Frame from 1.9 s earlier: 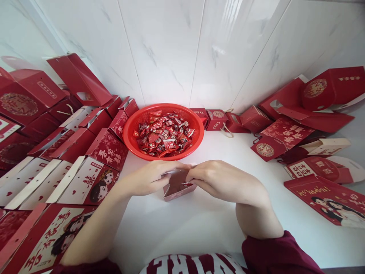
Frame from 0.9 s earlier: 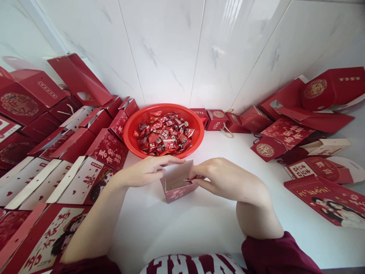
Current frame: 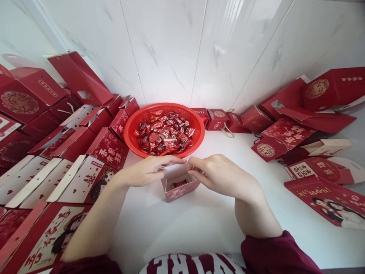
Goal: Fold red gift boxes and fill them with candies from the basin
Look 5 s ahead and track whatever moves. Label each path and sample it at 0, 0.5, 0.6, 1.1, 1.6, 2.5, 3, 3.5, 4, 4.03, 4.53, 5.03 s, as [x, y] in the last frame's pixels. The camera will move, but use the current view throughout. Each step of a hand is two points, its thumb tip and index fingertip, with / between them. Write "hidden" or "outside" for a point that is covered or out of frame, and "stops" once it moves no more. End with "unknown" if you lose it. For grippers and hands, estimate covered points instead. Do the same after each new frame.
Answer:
red floral gift box: [180, 184] [179, 186] [178, 186] [175, 187] [176, 188] [177, 189] [176, 185] [177, 185] [179, 183] [179, 183] [180, 191] [179, 197]
red and white double-happiness snack packet: hidden hidden hidden hidden hidden [193, 160] [189, 152] [189, 165] [190, 165] [190, 165] [182, 176] [182, 181]
left hand: [165, 171]/[185, 161] [170, 175]/[191, 169] [170, 174]/[192, 168] [168, 175]/[191, 169] [167, 175]/[191, 169] [171, 182]/[191, 172] [168, 168]/[172, 170] [173, 170]/[168, 178] [168, 170]/[170, 172] [168, 170]/[169, 173] [173, 173]/[163, 185] [178, 180]/[172, 187]
right hand: [193, 169]/[194, 173] [189, 144]/[188, 147] [188, 135]/[186, 138] [182, 136]/[183, 130] [187, 127]/[186, 127] [204, 157]/[201, 155] [198, 149]/[196, 147] [198, 166]/[195, 162] [203, 168]/[197, 160] [203, 168]/[197, 160] [195, 173]/[191, 177] [193, 178]/[196, 183]

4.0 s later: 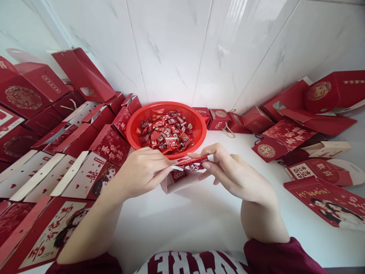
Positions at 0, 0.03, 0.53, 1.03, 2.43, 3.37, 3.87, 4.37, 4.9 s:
red floral gift box: [181, 180] [181, 180] [181, 188] [181, 194] [182, 179] [187, 191] [185, 196] [183, 185] [181, 184]
red and white double-happiness snack packet: [193, 162] [193, 162] [184, 173] [184, 178] hidden hidden hidden [215, 207] [215, 205]
left hand: [171, 167]/[173, 170] [171, 167]/[171, 170] [175, 170]/[165, 183] [180, 177]/[174, 185] [175, 175]/[182, 173] [186, 187]/[181, 189] [182, 184]/[190, 176] [163, 182]/[175, 173] [163, 178]/[174, 169]
right hand: [206, 165]/[199, 158] [206, 165]/[199, 158] [197, 170]/[193, 175] [194, 176]/[198, 180] [196, 181]/[200, 180] unknown

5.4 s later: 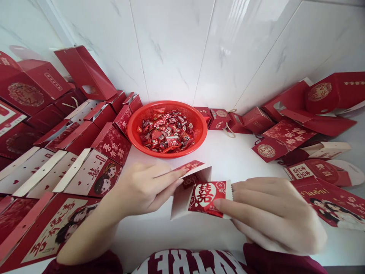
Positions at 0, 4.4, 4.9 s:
red floral gift box: [188, 187] hidden [179, 181]
right hand: [231, 209]/[215, 206] [171, 148]/[170, 152] [174, 151]/[169, 150]

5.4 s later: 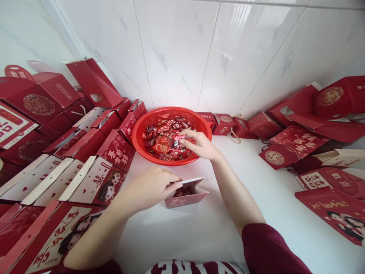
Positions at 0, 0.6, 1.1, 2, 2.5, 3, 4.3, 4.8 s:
red floral gift box: [186, 194] [184, 188] [183, 185] [181, 184] [180, 189] [181, 190] [68, 91] [76, 93]
red candy with black and white print: [179, 139] [203, 203] [197, 198] hidden hidden hidden hidden hidden
left hand: [182, 182]/[176, 194] [177, 184]/[173, 184] [174, 181]/[173, 179] [178, 190]/[174, 176] [176, 183]/[167, 191] [182, 187]/[172, 190] [57, 63]/[51, 65] [70, 66]/[68, 69]
right hand: [181, 142]/[178, 141] [218, 204]/[209, 209] [213, 205]/[208, 211] [198, 184]/[190, 165] [200, 177]/[200, 181] [199, 176]/[200, 185] [222, 164]/[214, 165] [222, 154]/[214, 156]

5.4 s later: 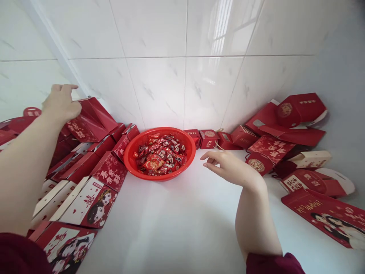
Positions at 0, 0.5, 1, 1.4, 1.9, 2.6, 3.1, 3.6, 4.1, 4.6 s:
red gift box with wedding couple: [325, 217] [325, 217] [321, 211] [261, 205] [188, 227] [181, 217] [189, 217] [188, 216] [186, 222] [184, 214]
left hand: [84, 103]/[74, 88] [213, 157]/[228, 153] [209, 214]/[218, 200] [205, 213]/[212, 200] [180, 224]/[176, 194] [178, 211]/[169, 188] [185, 222]/[176, 194] [184, 220]/[171, 204] [174, 218]/[175, 205] [172, 215]/[168, 199]
right hand: [206, 163]/[201, 162] [245, 157]/[241, 153] [318, 200]/[313, 189] [275, 196]/[272, 195] [191, 219]/[183, 199] [203, 210]/[195, 209] [205, 202]/[206, 212] [198, 213]/[197, 202] [193, 216]/[191, 215] [194, 211]/[192, 195]

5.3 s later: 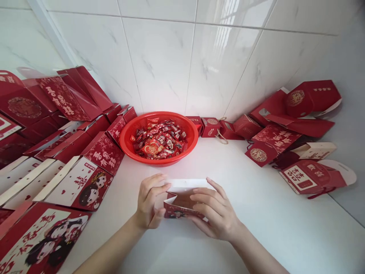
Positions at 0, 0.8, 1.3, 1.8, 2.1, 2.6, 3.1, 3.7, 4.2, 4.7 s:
red gift box with wedding couple: [184, 200] [177, 204] [173, 181] [169, 180] [169, 180] [170, 178] [169, 179] [168, 182] [170, 182] [172, 182]
red candy packet with white flower emblem: hidden hidden hidden hidden hidden hidden [153, 143] [168, 160] [172, 170] [175, 173]
left hand: [162, 206]/[171, 186] [167, 182]/[162, 186] [161, 178]/[172, 171] [167, 176]/[170, 164] [150, 145]/[149, 143] [162, 162]/[169, 147] [160, 135]/[157, 139] [166, 167]/[167, 161] [166, 173]/[172, 169] [165, 183]/[168, 173]
right hand: [191, 217]/[193, 212] [188, 177]/[183, 184] [189, 182]/[182, 181] [184, 182]/[175, 176] [185, 183]/[171, 173] [183, 182]/[171, 178] [182, 181]/[170, 178] [183, 175]/[182, 181] [187, 172]/[175, 166] [189, 173]/[175, 175]

